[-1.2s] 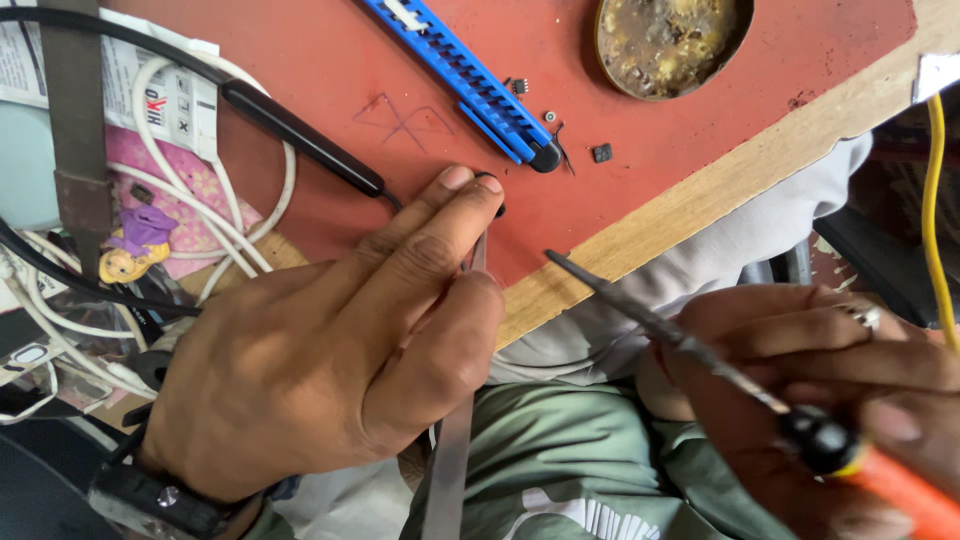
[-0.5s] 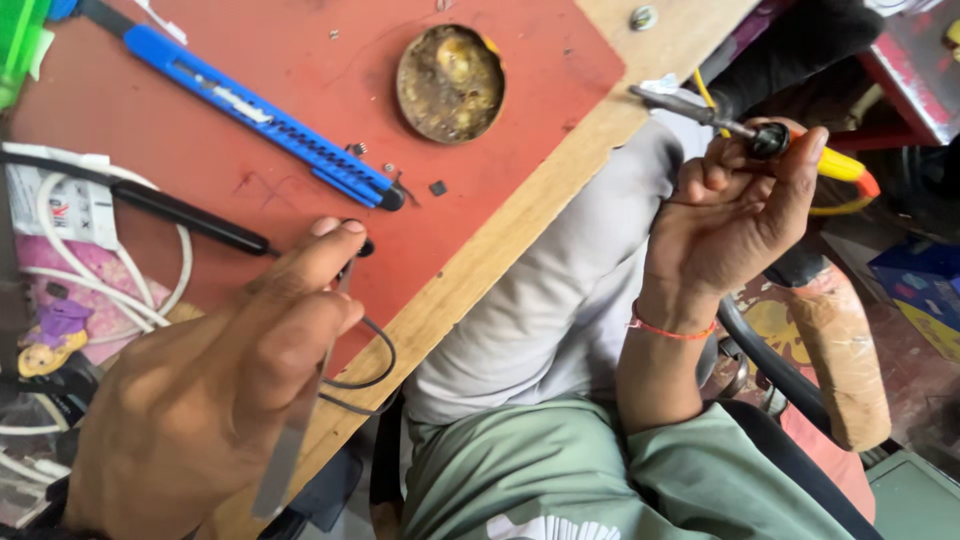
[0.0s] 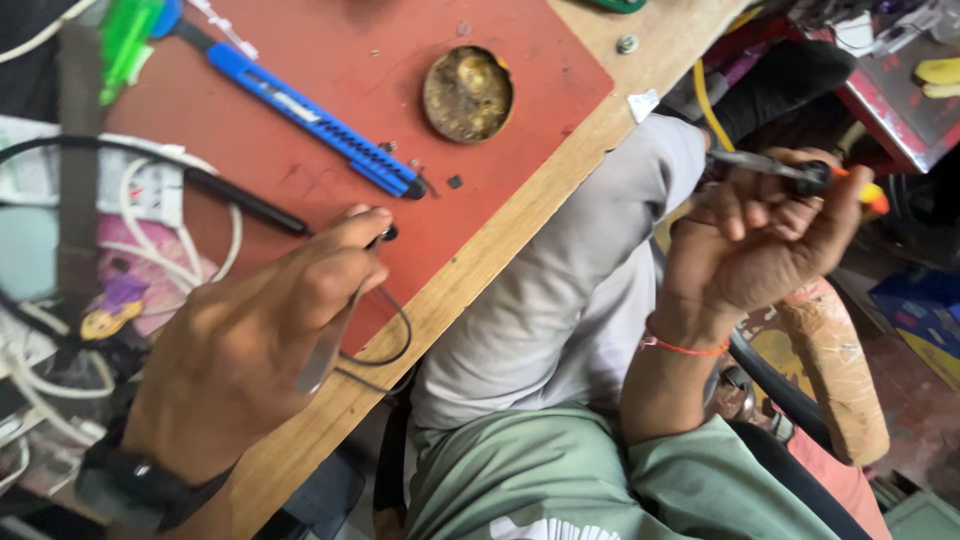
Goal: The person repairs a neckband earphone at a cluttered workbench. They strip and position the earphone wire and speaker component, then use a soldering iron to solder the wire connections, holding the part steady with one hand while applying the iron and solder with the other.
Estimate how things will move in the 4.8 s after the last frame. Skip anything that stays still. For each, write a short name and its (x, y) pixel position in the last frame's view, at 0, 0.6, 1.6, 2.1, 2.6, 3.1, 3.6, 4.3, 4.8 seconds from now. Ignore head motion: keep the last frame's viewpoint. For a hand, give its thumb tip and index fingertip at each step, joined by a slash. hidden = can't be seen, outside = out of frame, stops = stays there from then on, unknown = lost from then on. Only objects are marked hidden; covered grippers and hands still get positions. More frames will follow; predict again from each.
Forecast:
orange-handled soldering iron: (810, 177) (856, 219) outside hidden hidden hidden hidden hidden hidden
metal tweezers: (330, 336) (351, 270) (243, 299) (291, 145) outside (347, 24) stops
black neckband earphone: (247, 202) (232, 224) (112, 268) (112, 268) (112, 268) (301, 140) (296, 141) (151, 268) (150, 188)
left hand: (339, 295)/(356, 254) (349, 286)/(344, 250) (250, 441)/(179, 445) (196, 432)/(185, 403) outside/(209, 526) (445, 348)/(434, 324) (429, 369)/(414, 343) outside (386, 525)/(386, 510)
right hand: (869, 186)/(801, 193) (925, 234)/(832, 266) unknown

